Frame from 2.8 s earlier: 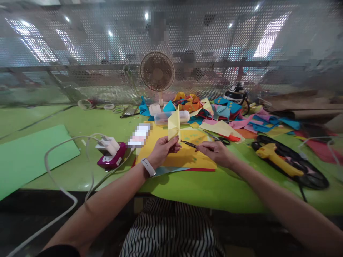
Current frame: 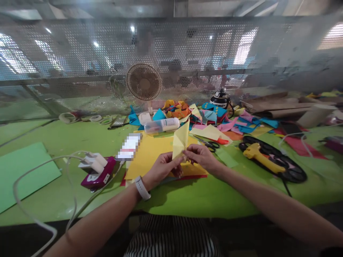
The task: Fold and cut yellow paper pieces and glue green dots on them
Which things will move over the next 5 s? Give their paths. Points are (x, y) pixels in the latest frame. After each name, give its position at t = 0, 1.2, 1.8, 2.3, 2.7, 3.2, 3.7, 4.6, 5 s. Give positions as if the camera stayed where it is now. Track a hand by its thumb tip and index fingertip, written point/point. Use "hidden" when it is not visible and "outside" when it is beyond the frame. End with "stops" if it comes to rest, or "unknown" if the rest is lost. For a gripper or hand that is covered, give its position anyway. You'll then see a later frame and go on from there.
pale yellow folded paper: (181, 140) (175, 149) (184, 152) (182, 149) (183, 153) (183, 159) (180, 156) stops
left hand: (183, 158)/(183, 164) (176, 153)/(178, 148) (158, 140)/(175, 148) (176, 152)/(179, 152) (178, 154)/(181, 155) (180, 156)/(182, 160) (178, 153)/(179, 158) stops
right hand: (185, 153)/(187, 157) (187, 154)/(186, 155) (195, 151)/(195, 154) (188, 152)/(189, 154) (185, 156)/(188, 158) (185, 159)/(186, 160) (186, 156)/(191, 161) (185, 157)/(191, 163) (184, 159)/(190, 165)

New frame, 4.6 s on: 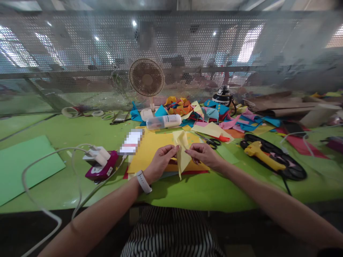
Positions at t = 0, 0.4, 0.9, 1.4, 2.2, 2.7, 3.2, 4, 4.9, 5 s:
pale yellow folded paper: (182, 151) (180, 150) (181, 151) (184, 154) (180, 153) (180, 148) (180, 144) stops
left hand: (180, 149)/(181, 154) (180, 150)/(180, 153) (182, 152)/(181, 157) (180, 149)/(182, 157) (178, 149)/(179, 155) (176, 148)/(177, 153) (179, 149)/(181, 154) (182, 156)/(185, 155) stops
right hand: (187, 153)/(192, 158) (186, 154)/(191, 160) (187, 155)/(194, 161) (187, 152)/(194, 159) (190, 163)/(181, 156) (184, 167)/(179, 166) (183, 160)/(184, 165) (184, 158)/(188, 164) (184, 158)/(190, 165) (184, 158)/(191, 165)

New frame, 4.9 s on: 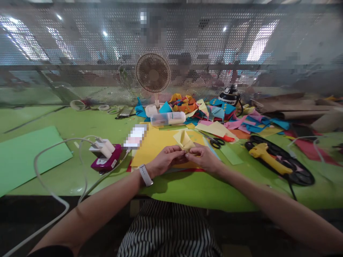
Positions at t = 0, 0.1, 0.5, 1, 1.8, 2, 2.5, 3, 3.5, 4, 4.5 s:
left hand: (186, 153)/(188, 154) (186, 153)/(188, 154) (186, 153)/(188, 154) (186, 152)/(188, 153) (184, 149)/(187, 149) (183, 148)/(186, 148) (182, 145)/(185, 143) (183, 146)/(187, 143) (185, 150)/(186, 150) stops
right hand: (186, 155)/(193, 162) (186, 155)/(194, 162) (186, 155)/(195, 162) (186, 156)/(194, 162) (187, 154)/(188, 156) (188, 152)/(188, 151) (188, 148)/(188, 153) stops

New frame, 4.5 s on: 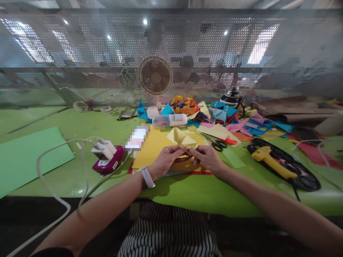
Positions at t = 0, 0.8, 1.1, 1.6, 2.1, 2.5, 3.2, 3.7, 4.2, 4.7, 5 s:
pale yellow folded paper: (182, 140) (185, 141) (186, 144) (189, 146) (189, 146) (189, 147) (189, 151) (190, 159) (188, 159) (189, 155) (188, 145)
left hand: (186, 150)/(190, 151) (188, 150)/(188, 154) (187, 153)/(190, 156) (187, 150)/(188, 155) (187, 151)/(186, 155) (187, 150)/(185, 155) (187, 150)/(185, 155) (190, 157)/(188, 160) (188, 155)/(187, 158) (187, 153)/(186, 153) (180, 142)/(180, 136)
right hand: (189, 151)/(191, 157) (191, 152)/(194, 158) (197, 148)/(197, 158) (193, 150)/(198, 155) (192, 152)/(194, 156) (191, 152)/(195, 157) (190, 153)/(194, 162) (194, 147)/(197, 154) (193, 151)/(194, 154) (196, 146)/(197, 154) (196, 143)/(195, 148)

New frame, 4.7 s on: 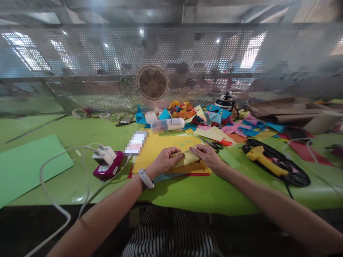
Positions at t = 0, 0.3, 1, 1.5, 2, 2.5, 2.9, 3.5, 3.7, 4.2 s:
pale yellow folded paper: (187, 158) (185, 147) (184, 149) (186, 148) (181, 146) (179, 159) (176, 156) (179, 162) stops
left hand: (185, 156)/(184, 156) (177, 145)/(178, 140) (176, 146)/(176, 145) (174, 145)/(174, 138) (160, 134)/(173, 138) (178, 149)/(180, 147) (174, 150)/(174, 146) (175, 162)/(175, 158) (175, 164)/(175, 157) (175, 163)/(176, 155)
right hand: (193, 148)/(195, 156) (193, 145)/(192, 151) (197, 141)/(189, 143) (194, 147)/(191, 142) (194, 149)/(192, 146) (190, 155)/(190, 160) (191, 154)/(183, 151) (189, 159)/(183, 161) stops

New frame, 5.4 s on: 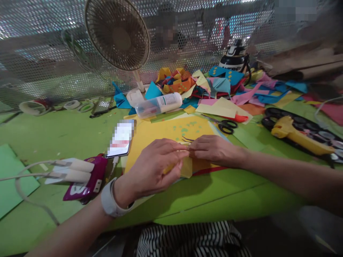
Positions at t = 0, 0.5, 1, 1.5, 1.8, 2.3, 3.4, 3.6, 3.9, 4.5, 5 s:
left hand: (182, 166)/(191, 160) (186, 172)/(190, 169) (190, 188)/(190, 168) (188, 184)/(187, 166) (188, 183)/(186, 167) (187, 183)/(187, 164) (192, 179)/(190, 157) (191, 180)/(190, 156) (192, 179)/(189, 157) (193, 179)/(190, 159) (193, 180)/(188, 161)
right hand: (198, 158)/(191, 159) (193, 155)/(188, 155) (190, 152)/(190, 152) (188, 149)/(191, 151) (188, 148)/(189, 151) (189, 147)/(190, 151) (190, 145)/(192, 147) (189, 148)/(191, 149) (189, 148)/(191, 149) (190, 145)/(192, 146) (189, 147)/(190, 146)

